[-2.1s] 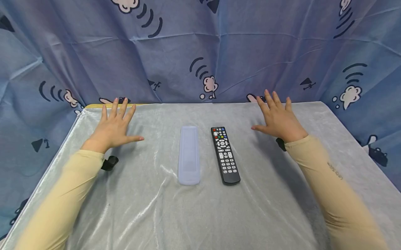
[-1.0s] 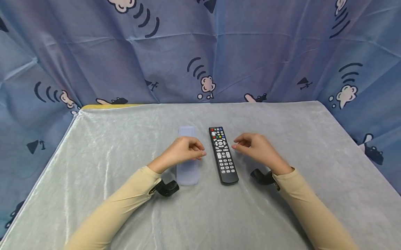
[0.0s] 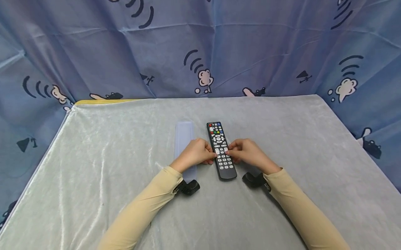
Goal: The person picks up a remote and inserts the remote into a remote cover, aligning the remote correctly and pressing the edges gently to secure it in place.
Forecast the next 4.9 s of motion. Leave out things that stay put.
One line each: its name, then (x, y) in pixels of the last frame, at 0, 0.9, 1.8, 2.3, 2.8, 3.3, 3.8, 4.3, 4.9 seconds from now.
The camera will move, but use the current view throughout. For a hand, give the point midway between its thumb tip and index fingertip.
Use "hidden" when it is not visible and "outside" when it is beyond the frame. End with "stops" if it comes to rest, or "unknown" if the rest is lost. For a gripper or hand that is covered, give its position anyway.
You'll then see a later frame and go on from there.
left hand: (222, 157) (224, 153) (227, 154) (229, 156) (233, 156) (233, 155) (230, 153) (225, 153) (224, 155)

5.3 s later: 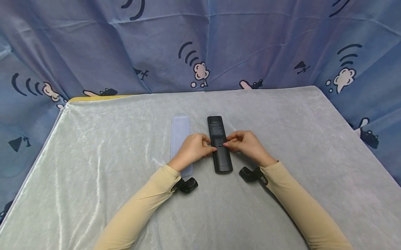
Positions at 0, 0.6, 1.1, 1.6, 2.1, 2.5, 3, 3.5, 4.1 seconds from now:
translucent silicone remote cover: (181, 144) (181, 144) (181, 144) (180, 146) (183, 146) (186, 147) (184, 149) (180, 149) (188, 149)
left hand: (220, 147) (207, 146) (181, 147) (179, 153) (183, 154) (186, 156) (191, 150) stops
right hand: (232, 142) (223, 141) (200, 147) (196, 155) (198, 154) (198, 151) (194, 156) (199, 148) (202, 147)

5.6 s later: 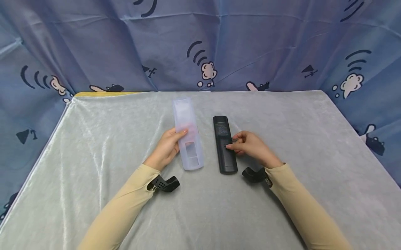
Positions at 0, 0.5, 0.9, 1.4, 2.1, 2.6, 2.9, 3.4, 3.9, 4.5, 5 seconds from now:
black remote control: (225, 144) (223, 144) (225, 143) (223, 139) (216, 145) (206, 155) (204, 157) (204, 159) (203, 161) (203, 160) (204, 158)
translucent silicone remote cover: (188, 134) (188, 134) (188, 134) (188, 133) (182, 128) (172, 116) (171, 113) (175, 113) stops
left hand: (196, 129) (196, 129) (196, 129) (195, 128) (189, 123) (180, 114) (181, 112) (185, 113) (186, 112) (182, 111) (189, 117)
right hand: (237, 143) (233, 144) (232, 146) (229, 142) (222, 149) (214, 160) (212, 161) (211, 162) (210, 165) (210, 162) (211, 159)

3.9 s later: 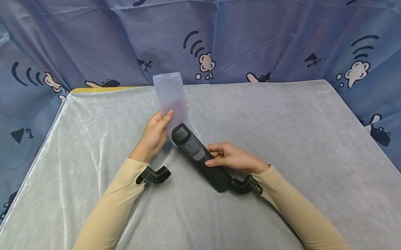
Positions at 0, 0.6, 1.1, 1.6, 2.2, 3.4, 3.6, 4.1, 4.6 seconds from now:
black remote control: (201, 158) (202, 156) (203, 154) (202, 149) stops
left hand: (183, 108) (179, 107) (186, 112) (186, 109) (190, 112) (194, 114) (194, 114) stops
right hand: (209, 161) (209, 158) (210, 155) (210, 151) stops

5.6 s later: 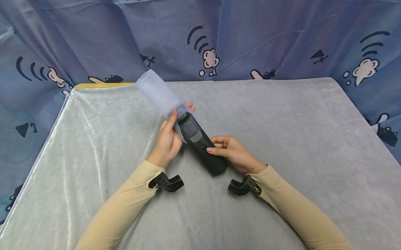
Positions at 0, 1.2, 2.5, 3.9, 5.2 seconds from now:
translucent silicone remote cover: (170, 106) (175, 107) (178, 108) (177, 108) (182, 110)
left hand: (187, 106) (190, 111) (195, 118) (194, 118) (199, 122)

